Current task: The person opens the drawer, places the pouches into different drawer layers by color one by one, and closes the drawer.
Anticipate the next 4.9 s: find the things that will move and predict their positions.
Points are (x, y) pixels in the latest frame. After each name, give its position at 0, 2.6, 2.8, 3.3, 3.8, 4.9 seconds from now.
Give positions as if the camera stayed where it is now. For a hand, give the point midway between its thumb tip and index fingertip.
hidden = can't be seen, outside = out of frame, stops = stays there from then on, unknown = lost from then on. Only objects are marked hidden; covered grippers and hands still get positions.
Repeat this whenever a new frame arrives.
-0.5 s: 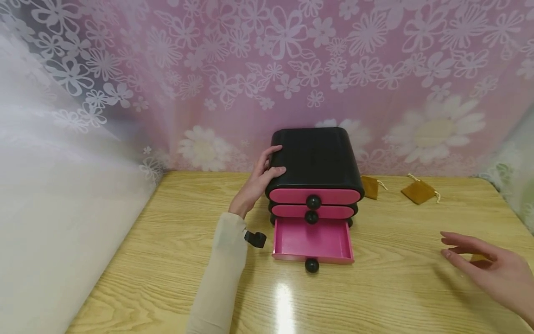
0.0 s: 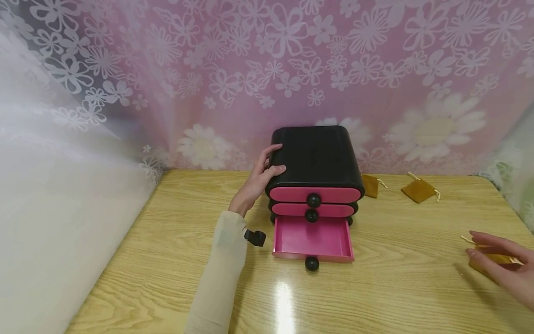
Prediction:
brown drawstring pouch: (492, 262) (479, 264) (476, 264) (463, 252) (441, 246) (389, 236)
right hand: (473, 238) (482, 260) (481, 259) (473, 248) (450, 246) (398, 240)

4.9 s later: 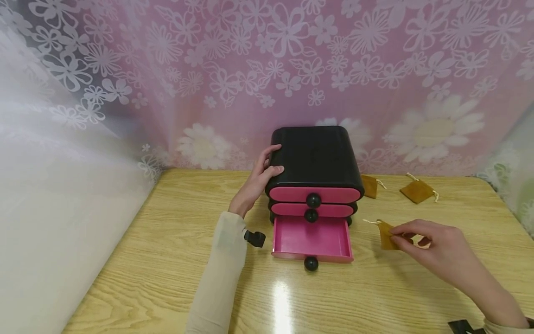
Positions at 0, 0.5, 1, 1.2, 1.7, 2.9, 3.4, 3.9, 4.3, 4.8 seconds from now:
brown drawstring pouch: (389, 236) (366, 236) (341, 240) (335, 239) (327, 239) (322, 241) stops
right hand: (397, 240) (374, 239) (350, 241) (344, 241) (334, 240) (336, 235) (358, 229) (378, 217) (384, 206) (384, 193)

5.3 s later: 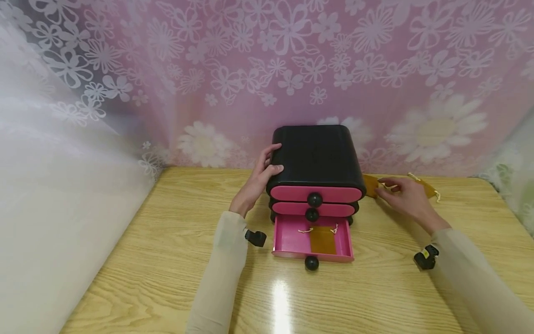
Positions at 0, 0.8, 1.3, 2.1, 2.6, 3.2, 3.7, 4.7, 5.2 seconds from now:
brown drawstring pouch: (370, 186) (374, 187) (377, 191) (379, 193) (384, 197) (391, 205) (395, 214) (387, 226) (372, 234)
right hand: (381, 186) (380, 192) (386, 196) (391, 197) (397, 199) (407, 208) (410, 217) (402, 231) (389, 241)

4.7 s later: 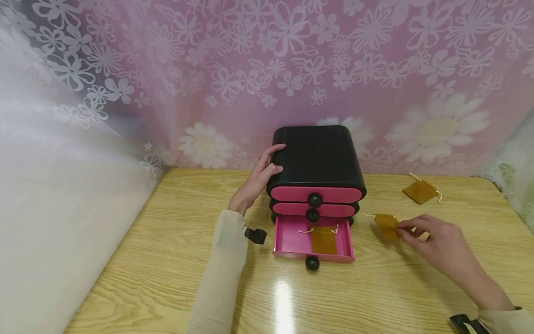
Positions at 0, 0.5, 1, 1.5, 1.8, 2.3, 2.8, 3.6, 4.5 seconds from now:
brown drawstring pouch: (387, 226) (372, 234) (361, 238) (354, 240) (346, 239) (334, 236) (323, 235) (313, 236) (313, 238)
right hand: (403, 232) (389, 241) (378, 244) (370, 245) (363, 244) (350, 240) (338, 238) (327, 238) (326, 240)

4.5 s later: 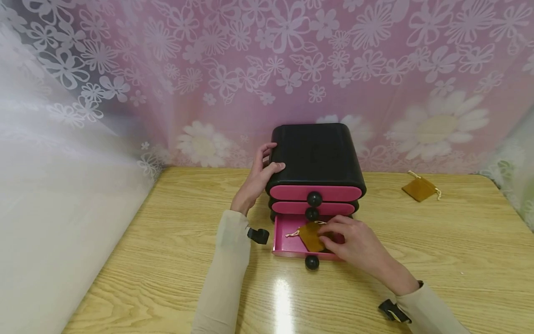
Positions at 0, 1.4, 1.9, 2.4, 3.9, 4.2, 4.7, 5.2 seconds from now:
right hand: (325, 239) (358, 228) (371, 224) (390, 212) (424, 188) (426, 185) (426, 188) (424, 190)

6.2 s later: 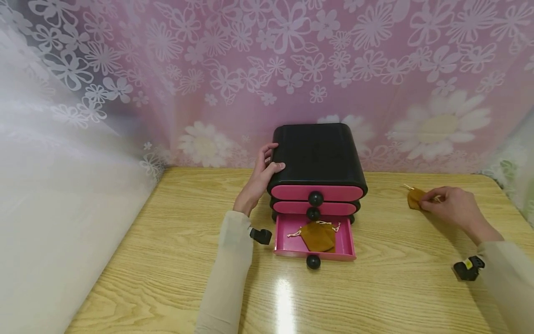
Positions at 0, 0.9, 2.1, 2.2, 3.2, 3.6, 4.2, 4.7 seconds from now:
brown drawstring pouch: (418, 199) (419, 202) (410, 217) (409, 218) (382, 231) (375, 234) (360, 236) (348, 235)
right hand: (426, 202) (428, 203) (420, 223) (419, 224) (394, 240) (387, 243) (372, 243) (360, 241)

